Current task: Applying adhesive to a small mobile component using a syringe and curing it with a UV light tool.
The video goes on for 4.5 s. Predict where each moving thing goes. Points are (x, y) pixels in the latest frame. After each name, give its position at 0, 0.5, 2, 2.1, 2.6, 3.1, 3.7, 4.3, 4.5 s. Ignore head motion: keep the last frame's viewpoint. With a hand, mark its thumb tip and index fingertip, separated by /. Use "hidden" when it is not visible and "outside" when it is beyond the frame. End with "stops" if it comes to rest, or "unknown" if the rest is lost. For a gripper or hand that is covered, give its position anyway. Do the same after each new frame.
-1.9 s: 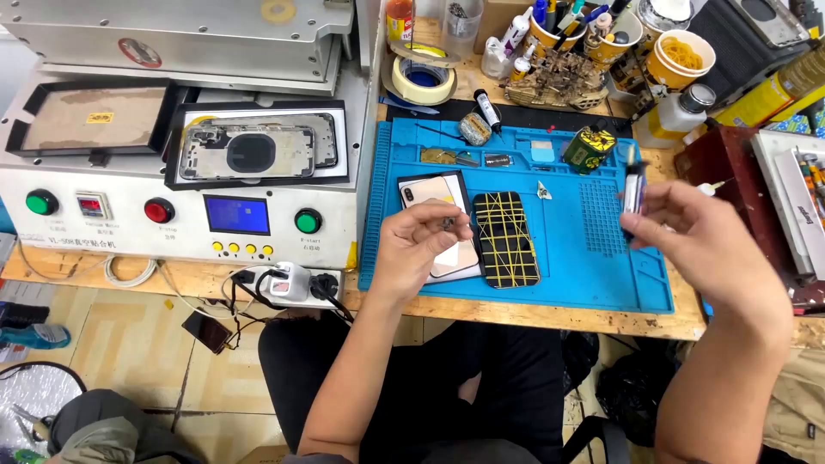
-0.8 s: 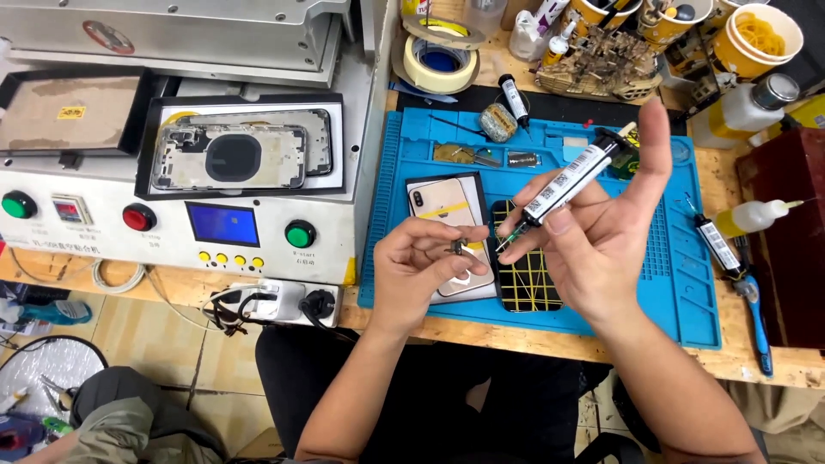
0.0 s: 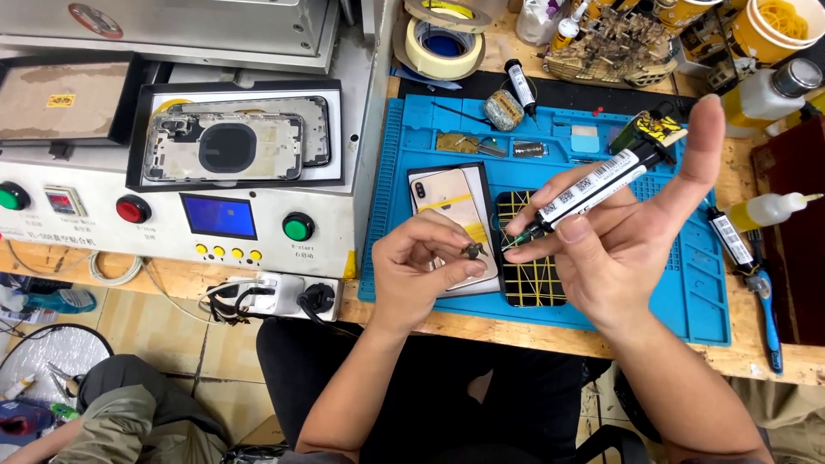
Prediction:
black adhesive syringe with white barcode label: (589, 188) (587, 193) (583, 180) (583, 165) (585, 159) (610, 222) (625, 271) (623, 280) (625, 288)
small dark phone component: (473, 250) (472, 249) (465, 249) (463, 248) (467, 243) (473, 253) (486, 290) stops
left hand: (483, 268)/(461, 244) (483, 264)/(464, 234) (467, 256)/(462, 229) (466, 257)/(465, 232) (472, 255)/(459, 234) (473, 265)/(468, 244) (488, 293)/(487, 272) (488, 302)/(475, 275) (489, 302)/(472, 276)
right hand: (567, 217)/(709, 117) (562, 223)/(714, 127) (559, 208)/(668, 118) (562, 192)/(658, 108) (562, 190)/(648, 101) (561, 258)/(733, 165) (581, 301)/(729, 249) (578, 312)/(703, 255) (575, 319)/(727, 271)

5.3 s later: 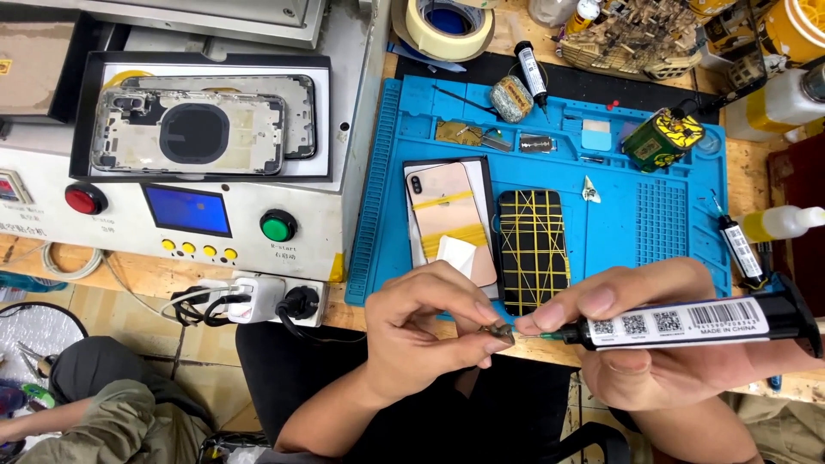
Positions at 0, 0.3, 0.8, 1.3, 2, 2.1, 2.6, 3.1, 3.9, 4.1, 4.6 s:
black adhesive syringe with white barcode label: (674, 324) (673, 322) (671, 315) (664, 310) (654, 284) (652, 273) (645, 255) (656, 176) (691, 53) (648, 103) (664, 164)
small dark phone component: (500, 331) (497, 332) (493, 323) (493, 320) (487, 308) (485, 308) (486, 306) (465, 228) (501, 197) (480, 208) (471, 233)
left hand: (501, 347)/(485, 317) (500, 346)/(485, 320) (501, 338)/(491, 308) (502, 344)/(487, 306) (498, 328)/(482, 292) (497, 326)/(481, 290) (496, 324)/(480, 290) (469, 241)/(463, 216) (513, 221)/(501, 176) (492, 231)/(478, 194) (478, 250)/(477, 223)
right hand: (606, 350)/(808, 326) (612, 344)/(803, 336) (613, 339)/(816, 330) (604, 330)/(812, 327) (610, 302)/(818, 295) (615, 292)/(813, 277) (608, 272)/(797, 230) (627, 181)/(778, 135) (670, 71)/outside (635, 120)/(728, 44) (633, 184)/(775, 101)

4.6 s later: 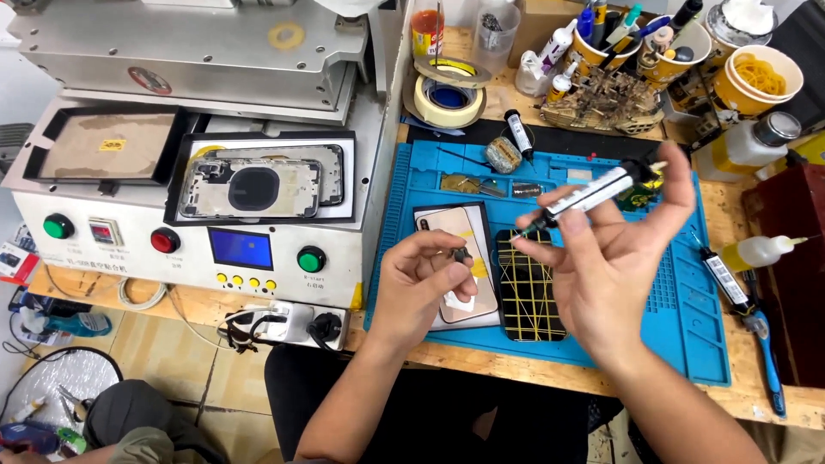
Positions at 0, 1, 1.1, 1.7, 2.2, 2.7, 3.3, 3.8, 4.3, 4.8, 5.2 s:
black adhesive syringe with white barcode label: (589, 196) (617, 303) (611, 302) (612, 312) (611, 314) (612, 306) (611, 318) (620, 261) (592, 193) (601, 224) (600, 227)
small dark phone component: (460, 254) (486, 302) (484, 302) (483, 305) (486, 307) (492, 313) (490, 315) (486, 295) (469, 259) (473, 267) (475, 270)
left hand: (466, 267)/(464, 247) (479, 313)/(492, 287) (477, 312)/(492, 288) (475, 312)/(489, 292) (482, 318)/(487, 295) (488, 324)/(482, 303) (492, 325)/(486, 294) (483, 304)/(486, 278) (468, 270)/(482, 246) (470, 278)/(487, 255) (473, 282)/(485, 257)
right hand: (567, 210)/(657, 151) (565, 316)/(555, 287) (563, 320)/(550, 292) (556, 323)/(553, 296) (645, 315)/(561, 297) (676, 319)/(562, 292) (571, 330)/(560, 299) (576, 276)/(587, 239) (576, 206)/(654, 154) (572, 234)/(692, 182) (572, 238)/(692, 184)

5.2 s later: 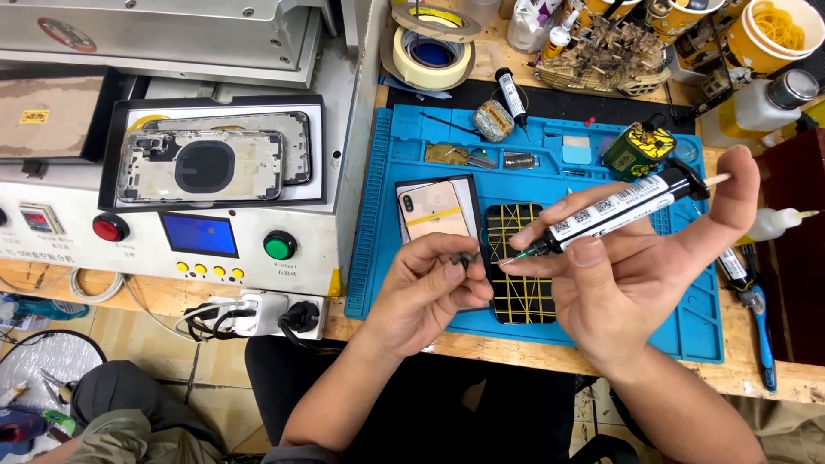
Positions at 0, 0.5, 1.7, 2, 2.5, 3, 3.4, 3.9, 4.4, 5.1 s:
black adhesive syringe with white barcode label: (610, 213) (610, 223) (614, 278) (620, 280) (622, 298) (632, 297) (635, 285) (634, 320) (643, 322) (622, 321)
small dark phone component: (463, 259) (468, 276) (480, 304) (480, 303) (474, 303) (479, 308) (478, 309) (473, 310) (476, 315) (476, 317)
left hand: (461, 274)/(474, 245) (468, 287)/(481, 252) (474, 309)/(487, 272) (475, 311)/(486, 285) (475, 315)/(464, 289) (477, 318)/(470, 290) (476, 327)/(479, 295) (469, 328)/(478, 290) (473, 334)/(483, 298) (474, 334)/(480, 297)
right hand: (576, 227)/(726, 161) (580, 238)/(727, 173) (566, 304)/(746, 240) (573, 300)/(752, 250) (579, 315)/(745, 315) (585, 316)/(759, 307) (583, 307)/(588, 253) (592, 329)/(569, 292) (613, 335)/(579, 294) (687, 335)/(559, 295)

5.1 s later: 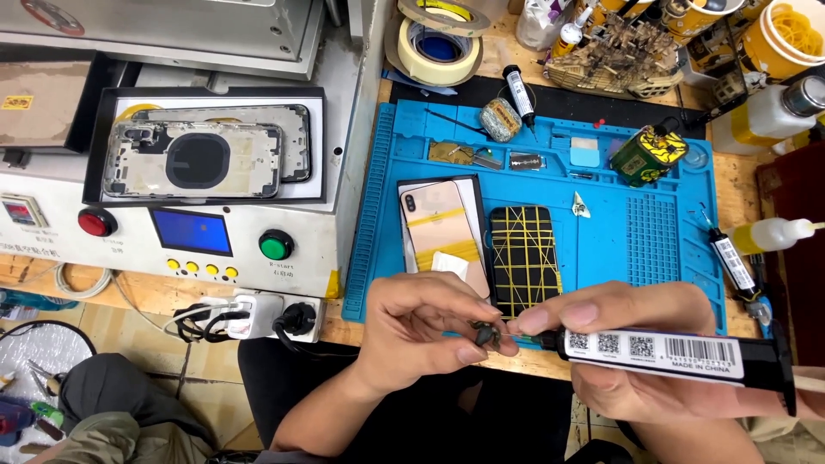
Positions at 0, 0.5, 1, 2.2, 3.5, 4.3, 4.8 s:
right hand: (733, 375)/(580, 317) (671, 365)/(580, 320) (659, 360)/(583, 315) (750, 380)/(581, 312) (737, 383)/(573, 318) (607, 360)/(575, 316) (677, 361)/(581, 320)

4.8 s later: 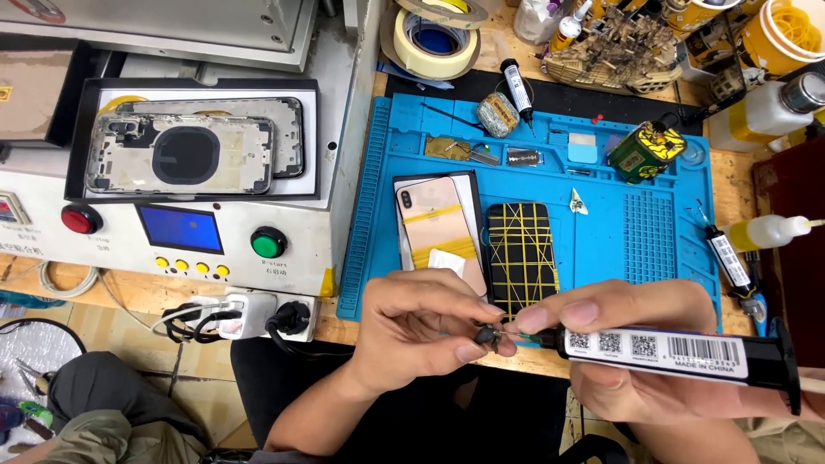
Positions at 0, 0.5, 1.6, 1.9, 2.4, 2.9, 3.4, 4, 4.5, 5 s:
black adhesive syringe with white barcode label: (655, 352) (652, 354) (652, 362) (651, 365) (649, 364) (648, 364) (648, 367) stops
right hand: (687, 366)/(585, 322) (597, 370)/(578, 320) (718, 385)/(582, 329) (671, 379)/(587, 332) (652, 377)/(582, 331) (686, 378)/(585, 330) (671, 381)/(580, 328) (728, 402)/(582, 331) (731, 402)/(579, 331) (699, 386)/(582, 326)

